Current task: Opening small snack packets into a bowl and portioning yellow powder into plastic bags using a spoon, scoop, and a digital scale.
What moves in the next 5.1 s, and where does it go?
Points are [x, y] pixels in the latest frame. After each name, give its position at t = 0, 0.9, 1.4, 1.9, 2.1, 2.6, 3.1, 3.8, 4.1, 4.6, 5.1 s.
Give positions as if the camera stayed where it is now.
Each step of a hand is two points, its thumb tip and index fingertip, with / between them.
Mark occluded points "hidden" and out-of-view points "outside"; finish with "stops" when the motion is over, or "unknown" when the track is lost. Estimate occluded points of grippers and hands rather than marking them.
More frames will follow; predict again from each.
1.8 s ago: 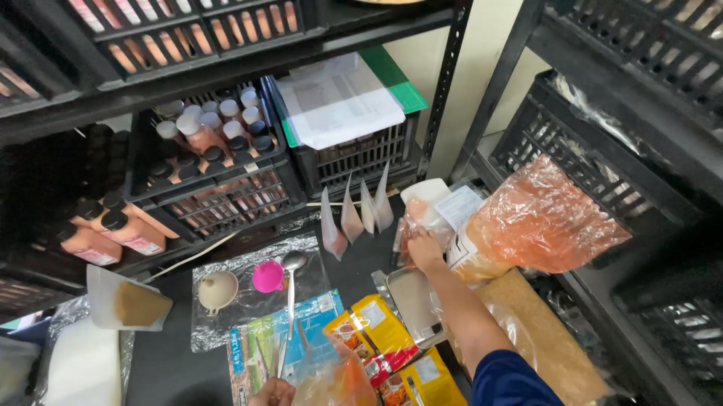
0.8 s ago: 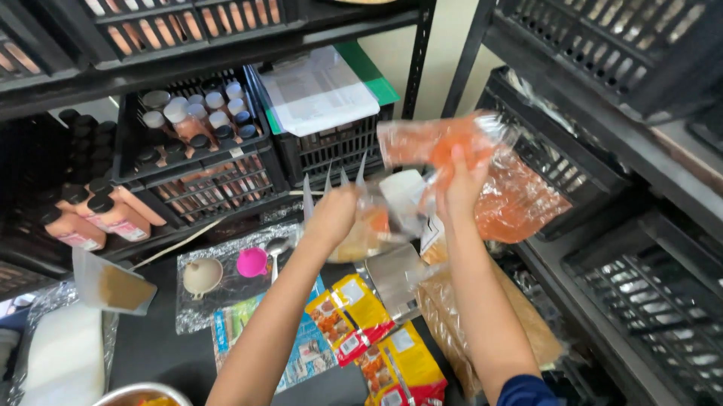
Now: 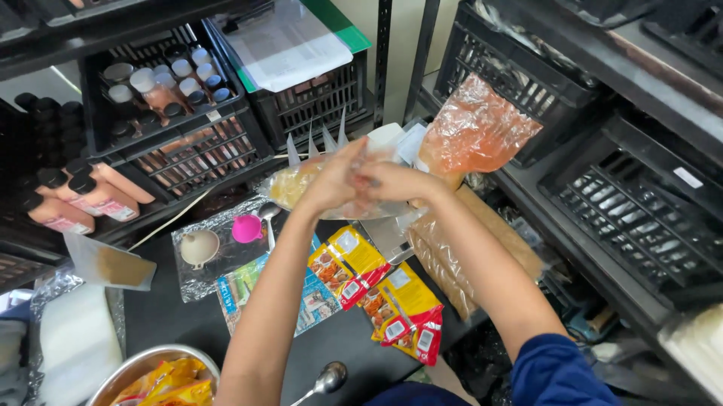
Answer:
clear plastic bag with yellow powder: [311, 186] [369, 228] [362, 218] [373, 209] [388, 198] [397, 195] [392, 186] [382, 201] [390, 208] [393, 210] [386, 200]
small orange-stained plastic bag: [361, 186] [368, 200] [371, 207] hidden hidden hidden hidden hidden hidden hidden hidden
large orange-stained plastic bag: [480, 130] [480, 130] [480, 130] [480, 130] [480, 130] [480, 130] [480, 131] [383, 169] [401, 186] [397, 191] [391, 167]
left hand: [352, 194]/[367, 140] [373, 207]/[391, 165] [350, 181]/[367, 156] [397, 201]/[393, 175] [401, 193]/[404, 177] [381, 186]/[381, 187] [374, 169]/[388, 157] [376, 184]/[374, 155] [385, 197]/[396, 163] [386, 202]/[389, 174] [378, 176]/[378, 146]
right hand: [369, 201]/[360, 193] [387, 219]/[373, 216] [393, 219]/[378, 192] [378, 217]/[392, 162] [396, 203]/[408, 164] [417, 184]/[411, 175] [489, 155]/[552, 147] [392, 203]/[376, 187] [385, 229]/[387, 206] [407, 238]/[392, 233] [382, 188]/[385, 179]

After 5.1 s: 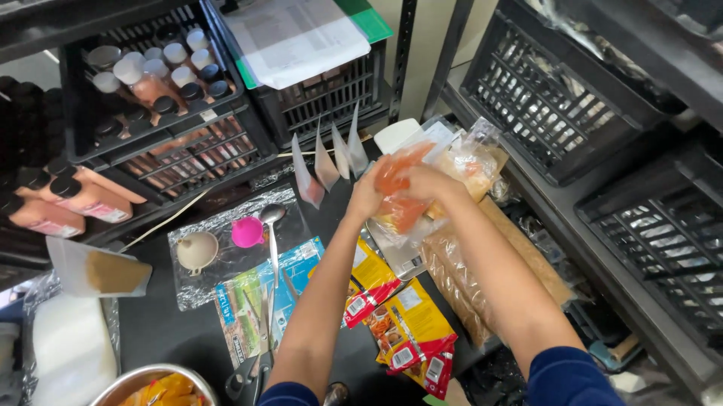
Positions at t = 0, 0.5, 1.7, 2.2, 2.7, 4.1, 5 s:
clear plastic bag with yellow powder: [395, 212] [391, 196] [395, 197] [396, 203] [393, 208] [416, 166] [416, 166]
large orange-stained plastic bag: [403, 175] [407, 169] [410, 179] [404, 174] [401, 176] [333, 238] [333, 238]
left hand: [388, 186]/[389, 151] [351, 170]/[350, 177] [402, 161]/[401, 162] [374, 170]/[374, 170] [374, 166]/[381, 174] [143, 367]/[150, 362] outside
right hand: [392, 199]/[395, 187] [422, 194]/[414, 191] [421, 169]/[418, 159] [396, 192]/[393, 192] [391, 210]/[385, 184] [184, 366]/[188, 364] outside/[154, 393]

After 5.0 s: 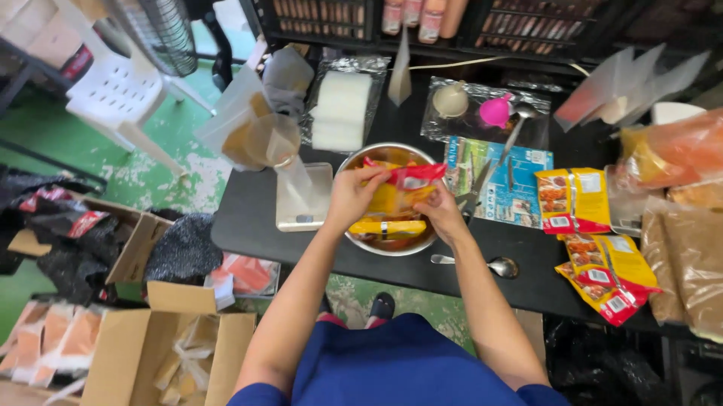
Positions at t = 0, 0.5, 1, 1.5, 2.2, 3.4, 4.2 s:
yellow and red seasoning packet: [404, 186] [393, 138] [350, 103] [329, 104] [305, 102] [288, 103] [288, 102]
left hand: [386, 175]/[389, 170] [376, 115]/[380, 108] [299, 93]/[301, 90] [279, 112]/[282, 107] [274, 118]/[281, 115] [273, 122]/[280, 120] [274, 121]/[278, 125]
right hand: [408, 206]/[420, 173] [384, 158]/[389, 159] [367, 114]/[342, 111] [325, 109]/[343, 93] [288, 112]/[313, 90] [278, 112]/[296, 90] [273, 115]/[301, 92]

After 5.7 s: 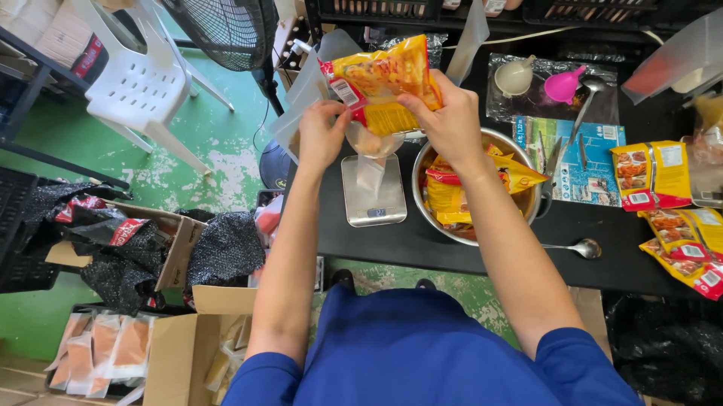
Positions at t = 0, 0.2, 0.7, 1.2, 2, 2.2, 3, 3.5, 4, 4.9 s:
yellow and red seasoning packet: [382, 87] [381, 89] [379, 92] [387, 92] [443, 72] [446, 71] [376, 96] [375, 90] [417, 74] [401, 75]
clear plastic funnel: [373, 140] [374, 140] [375, 141] [382, 147] [372, 125] [374, 125] [374, 139] [372, 137] [371, 129] [371, 130]
left hand: [349, 111]/[349, 112] [350, 110]/[350, 111] [354, 112]/[359, 112] [361, 118]/[362, 114] [389, 149]/[339, 78] [391, 150]/[340, 76] [387, 155]/[347, 91] [386, 157]/[346, 93] [386, 152]/[345, 85] [386, 152]/[343, 83]
right hand: [399, 97]/[415, 83] [394, 100]/[408, 84] [392, 102]/[407, 88] [404, 99]/[419, 93] [468, 79]/[463, 77] [470, 77]/[466, 71] [397, 109]/[404, 89] [396, 102]/[410, 88] [435, 82]/[443, 71] [421, 85]/[429, 68]

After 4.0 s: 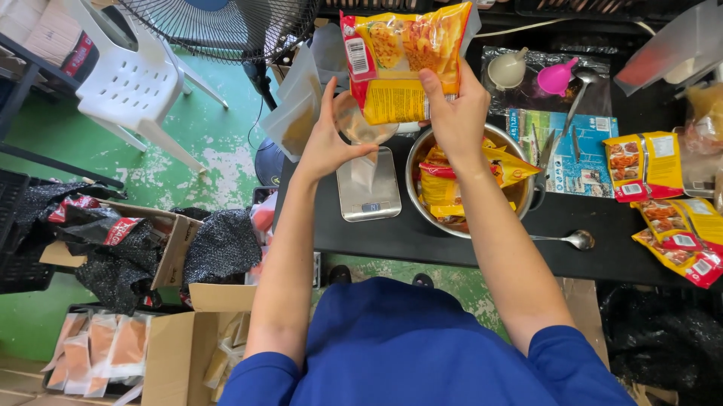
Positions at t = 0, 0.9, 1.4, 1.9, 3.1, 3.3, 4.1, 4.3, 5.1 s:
yellow and red seasoning packet: [404, 64] [389, 66] [397, 62] [406, 62] [473, 95] [501, 100] [485, 170] [506, 165] [492, 162]
left hand: [377, 145]/[334, 77] [377, 144]/[332, 76] [376, 143]/[332, 76] [376, 142]/[335, 75] [374, 152]/[330, 82] [376, 166]/[321, 84] [456, 183]/[457, 160] [444, 183]/[441, 159] [387, 170]/[343, 108]
right hand: [422, 71]/[431, 61] [409, 75]/[417, 57] [419, 65]/[427, 58] [426, 65]/[431, 60] [471, 114]/[451, 113] [491, 128]/[476, 126] [555, 172]/[590, 149] [425, 160]/[433, 121] [383, 153]/[387, 151]

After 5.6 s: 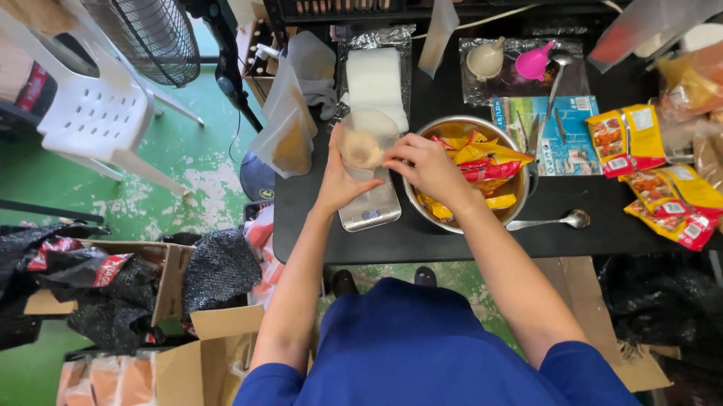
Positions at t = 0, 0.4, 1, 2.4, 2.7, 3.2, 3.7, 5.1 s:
clear plastic funnel: [366, 140] [418, 112] [600, 68] [507, 81] [515, 76] stops
small clear plastic pouch: [364, 180] [354, 156] [350, 160] [350, 160] [353, 153] [354, 156] [363, 151] [363, 151]
left hand: [386, 184]/[333, 122] [389, 170]/[332, 120] [437, 150]/[435, 133] [423, 164]/[422, 150] [396, 148]/[377, 130] [354, 156]/[347, 147] [446, 155]/[453, 151] [379, 118]/[371, 98]
right hand: [384, 163]/[387, 161] [428, 145]/[430, 142] [597, 102]/[603, 98] [511, 109]/[536, 81] [468, 85]/[483, 51] [376, 153]/[368, 130] [524, 127]/[523, 117] [447, 141]/[442, 118]

